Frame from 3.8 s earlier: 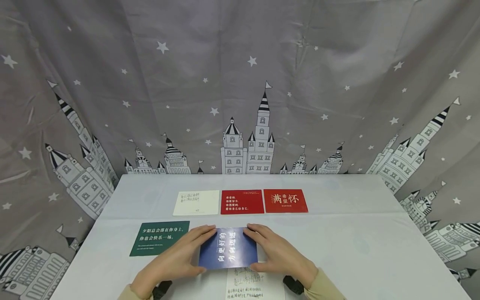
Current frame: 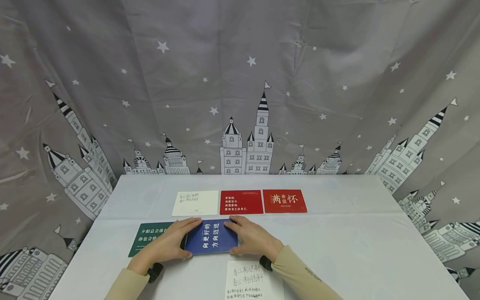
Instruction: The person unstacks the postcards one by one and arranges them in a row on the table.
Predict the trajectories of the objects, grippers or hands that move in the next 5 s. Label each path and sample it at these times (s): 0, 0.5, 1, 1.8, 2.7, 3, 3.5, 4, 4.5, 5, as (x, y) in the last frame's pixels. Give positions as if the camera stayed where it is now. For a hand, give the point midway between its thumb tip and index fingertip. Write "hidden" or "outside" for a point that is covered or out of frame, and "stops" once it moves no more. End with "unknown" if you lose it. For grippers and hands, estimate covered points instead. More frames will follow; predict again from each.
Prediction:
left hand: (189, 236) (189, 236) (189, 235) (192, 236) (205, 241) (210, 243) (219, 252) (225, 260) (229, 270) (234, 278)
right hand: (219, 236) (218, 236) (218, 236) (218, 235) (229, 237) (235, 239) (245, 243) (253, 248) (257, 254) (258, 263)

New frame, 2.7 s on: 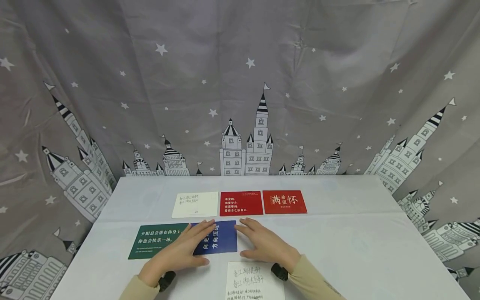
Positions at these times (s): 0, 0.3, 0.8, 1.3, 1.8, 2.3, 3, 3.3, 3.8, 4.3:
left hand: (205, 242) (210, 245) (220, 253) (225, 262) (229, 271) (234, 280) (236, 286) stops
right hand: (229, 239) (235, 240) (245, 244) (253, 249) (257, 255) (258, 265) (253, 288) stops

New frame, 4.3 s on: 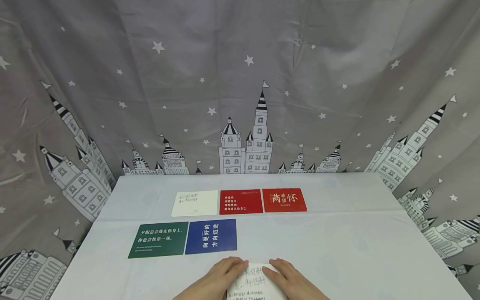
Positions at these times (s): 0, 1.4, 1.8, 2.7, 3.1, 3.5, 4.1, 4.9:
white postcard with handwriting: (255, 283) (258, 262) (260, 256) (261, 249) (261, 247) (263, 241) (263, 236) (263, 231)
left hand: (239, 286) (235, 263) (237, 258) (238, 253) (239, 249) (241, 244) (241, 238) (241, 233)
right hand: (254, 290) (262, 264) (263, 258) (265, 250) (265, 247) (267, 242) unknown

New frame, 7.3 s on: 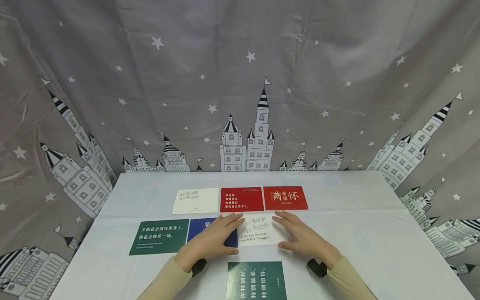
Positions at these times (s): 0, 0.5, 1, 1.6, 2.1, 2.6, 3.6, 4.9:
green postcard with three lines of white text: (256, 283) (256, 283) (256, 283) (256, 283) (256, 283) (255, 284) (258, 280) (273, 267)
left hand: (232, 235) (232, 246) (232, 265) (240, 286) (240, 287) (239, 288) (242, 287) (252, 271)
right hand: (267, 230) (266, 240) (264, 256) (259, 277) (255, 288) (254, 289) (254, 288) (271, 270)

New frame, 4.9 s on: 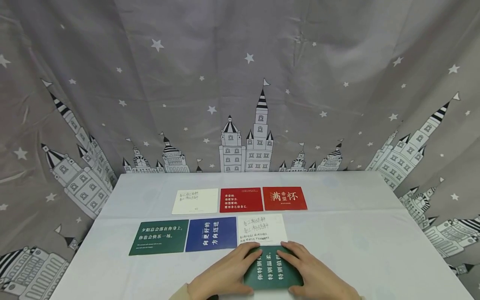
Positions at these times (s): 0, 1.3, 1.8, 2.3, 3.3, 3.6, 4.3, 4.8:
green postcard with three lines of white text: (272, 267) (289, 252) (295, 245) (300, 239) (311, 230) stops
left hand: (251, 270) (268, 254) (274, 247) (279, 241) (290, 231) (292, 230) stops
right hand: (270, 270) (288, 253) (294, 247) (300, 241) (310, 232) (312, 230) stops

